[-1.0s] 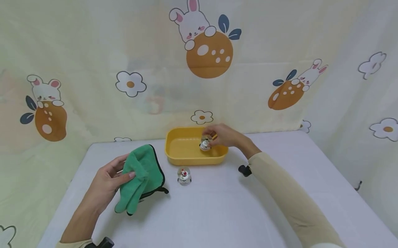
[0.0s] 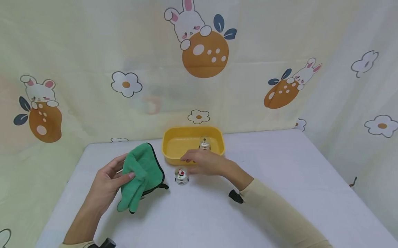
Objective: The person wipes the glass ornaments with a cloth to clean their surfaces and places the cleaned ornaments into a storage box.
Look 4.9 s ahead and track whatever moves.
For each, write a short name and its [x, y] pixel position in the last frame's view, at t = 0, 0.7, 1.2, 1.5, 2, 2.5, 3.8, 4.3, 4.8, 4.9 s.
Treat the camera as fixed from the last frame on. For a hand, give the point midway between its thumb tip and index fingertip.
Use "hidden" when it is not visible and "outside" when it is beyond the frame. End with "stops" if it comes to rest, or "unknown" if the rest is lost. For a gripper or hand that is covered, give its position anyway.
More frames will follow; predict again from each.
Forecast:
green cleaning cloth: [142, 175] [169, 165] [183, 161] [190, 163] [188, 163] [186, 163] [180, 162] [182, 163] [183, 169] [183, 168]
snow globe with red figure: [182, 176] [195, 170] [209, 154] [203, 155] [200, 152] [196, 151] [190, 151] [190, 151] [193, 153] [194, 153]
left hand: [143, 163] [170, 155] [186, 150] [197, 150] [193, 149] [190, 149] [185, 153] [185, 151] stops
right hand: [192, 166] [197, 169] [209, 151] [204, 153] [203, 151] [209, 154] [201, 150] [200, 153] [202, 157] [202, 157]

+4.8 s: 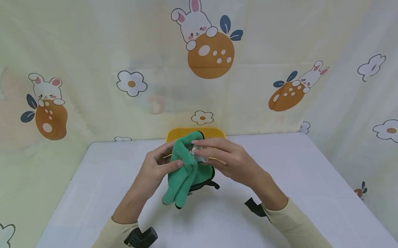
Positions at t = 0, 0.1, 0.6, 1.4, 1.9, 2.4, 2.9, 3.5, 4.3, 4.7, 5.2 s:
right hand: [206, 158] [206, 158] [208, 152] [207, 150] [205, 151] [204, 155] [206, 149] [206, 151] [206, 155] [209, 150] [208, 152]

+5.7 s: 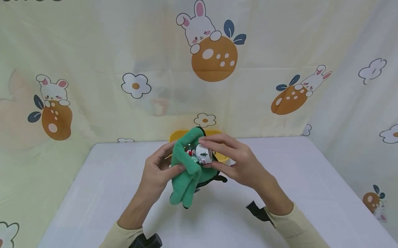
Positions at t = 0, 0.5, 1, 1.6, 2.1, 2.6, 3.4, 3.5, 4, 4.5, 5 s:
right hand: [211, 154] [211, 158] [210, 158] [208, 153] [208, 157] [211, 163] [211, 164] [211, 162] [213, 158] [213, 153] [211, 158]

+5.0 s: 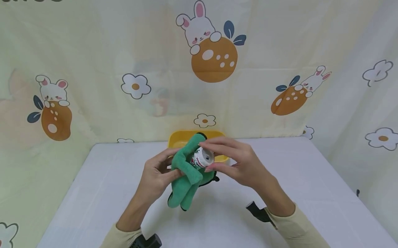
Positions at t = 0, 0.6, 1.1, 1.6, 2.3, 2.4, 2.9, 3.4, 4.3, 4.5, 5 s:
snow globe with red figure: [201, 158] [201, 158] [200, 159] [203, 155] [194, 152] [195, 152] [198, 150] [203, 153] [200, 155] stops

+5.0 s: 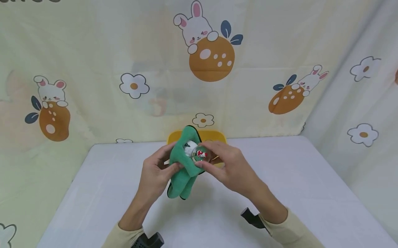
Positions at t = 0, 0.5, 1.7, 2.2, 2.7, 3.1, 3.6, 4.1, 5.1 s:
green cleaning cloth: [185, 164] [180, 160] [183, 169] [183, 168] [185, 164] [186, 172] [181, 186] [169, 185] [147, 191]
snow globe with red figure: [197, 152] [193, 152] [194, 156] [194, 156] [195, 151] [196, 158] [195, 166] [196, 153] [190, 146]
left hand: [190, 153] [186, 150] [187, 152] [188, 152] [188, 152] [190, 156] [188, 165] [175, 167] [152, 172]
right hand: [204, 157] [200, 157] [205, 162] [201, 161] [203, 155] [201, 161] [203, 168] [203, 153] [195, 144]

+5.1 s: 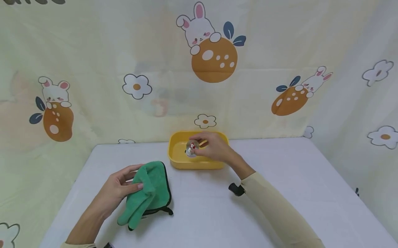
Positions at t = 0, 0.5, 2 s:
green cleaning cloth: [149, 193] [139, 197] [125, 200]
left hand: [154, 174] [145, 177] [124, 173]
right hand: [198, 146] [197, 144] [209, 149]

